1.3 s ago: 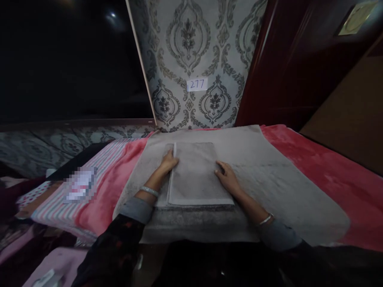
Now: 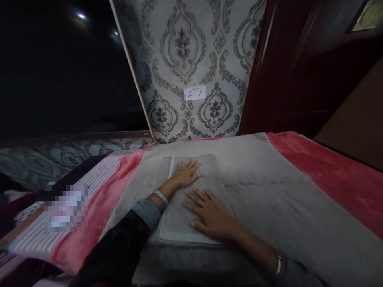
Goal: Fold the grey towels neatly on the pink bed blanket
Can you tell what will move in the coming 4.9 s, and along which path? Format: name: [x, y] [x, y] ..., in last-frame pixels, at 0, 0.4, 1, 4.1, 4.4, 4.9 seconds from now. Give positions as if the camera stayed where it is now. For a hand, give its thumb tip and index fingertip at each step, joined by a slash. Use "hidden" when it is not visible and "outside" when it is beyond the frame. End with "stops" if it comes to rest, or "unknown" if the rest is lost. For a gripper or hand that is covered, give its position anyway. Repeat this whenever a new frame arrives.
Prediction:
small grey towel: [193, 196] [193, 196] [193, 196] [202, 206] [205, 206] [206, 203]
left hand: [200, 175]/[201, 165] [188, 164]/[188, 157] [185, 198]/[189, 182] unknown
right hand: [189, 225]/[182, 203] [190, 225]/[182, 203] [192, 223]/[184, 206] [240, 181]/[238, 171] [246, 180]/[244, 178] [247, 193]/[247, 185]

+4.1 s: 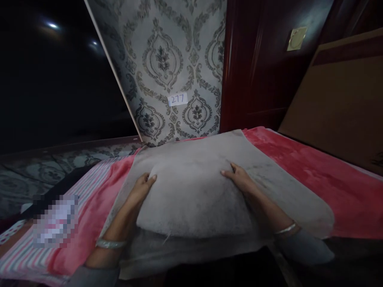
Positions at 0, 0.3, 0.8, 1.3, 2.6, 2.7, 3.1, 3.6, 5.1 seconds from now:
right hand: [221, 170]/[220, 163] [227, 170]/[225, 169] [228, 179]/[228, 174] [226, 179]/[226, 170] [199, 172]/[199, 164] [200, 173]/[200, 164] [207, 195]/[204, 181] [210, 202]/[205, 187] [211, 163]/[215, 155]

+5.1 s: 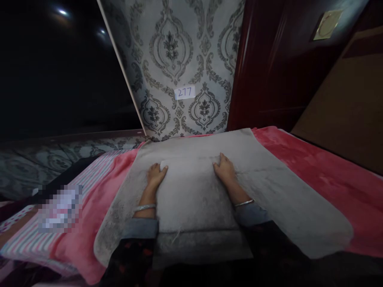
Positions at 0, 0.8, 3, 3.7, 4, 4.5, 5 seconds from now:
small grey towel: [193, 193] [192, 192] [194, 190] [197, 197] [197, 202] stops
right hand: [215, 162]/[221, 153] [212, 163]/[216, 157] [236, 174]/[231, 171] [233, 185]/[229, 174] [230, 180]/[226, 175] [213, 185]/[211, 173] [202, 178]/[201, 168]

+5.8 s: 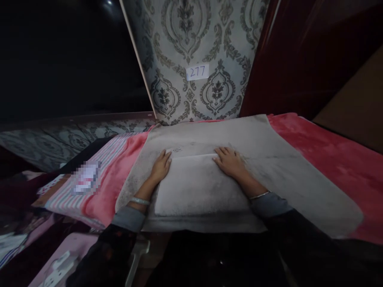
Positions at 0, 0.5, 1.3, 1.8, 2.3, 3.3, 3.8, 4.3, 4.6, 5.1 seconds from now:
small grey towel: [199, 180] [202, 182] [204, 183] [202, 182] [202, 182] [202, 185] [201, 183] [201, 184] [205, 172] [204, 183]
left hand: [170, 160]/[171, 153] [168, 158]/[167, 158] [164, 188]/[160, 176] [191, 171]/[190, 155] [184, 172]/[185, 159] [165, 161]/[163, 161] [169, 159]/[163, 158] unknown
right hand: [215, 158]/[215, 151] [230, 153]/[229, 151] [249, 189]/[245, 176] [215, 166]/[215, 152] [210, 171]/[213, 158] [233, 157]/[232, 159] [230, 158]/[233, 158] [230, 155]/[229, 155] [227, 129]/[224, 126] [204, 153]/[202, 144]

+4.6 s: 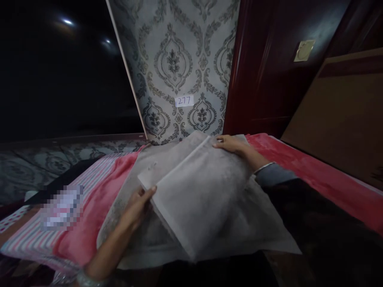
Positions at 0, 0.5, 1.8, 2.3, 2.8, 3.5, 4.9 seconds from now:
small grey towel: [195, 191] [196, 203] [195, 202] [195, 202] [195, 202] [195, 201] [191, 189]
left hand: [159, 189]/[157, 186] [191, 202]/[191, 186] [177, 202]/[176, 188] [169, 202]/[171, 189] [187, 225]/[193, 205] [161, 187]/[157, 183] [159, 197]/[156, 186]
right hand: [213, 150]/[211, 146] [194, 172]/[192, 164] [187, 170]/[184, 164] [197, 168]/[194, 161] [215, 177]/[211, 168] [217, 168]/[218, 163] [224, 195]/[223, 181]

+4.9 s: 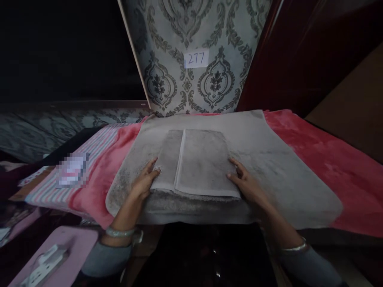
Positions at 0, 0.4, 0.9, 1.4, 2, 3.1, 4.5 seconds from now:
left hand: [161, 168]/[158, 157] [161, 172]/[159, 164] [198, 180]/[200, 165] [207, 151]/[207, 139] [219, 145]/[222, 137] [197, 144]/[199, 136] [188, 157]/[191, 145]
right hand: [230, 171]/[230, 158] [239, 176]/[234, 166] [206, 188]/[200, 173] [205, 192]/[195, 178] [202, 191]/[193, 176] [187, 188]/[181, 173] [171, 218]/[164, 196]

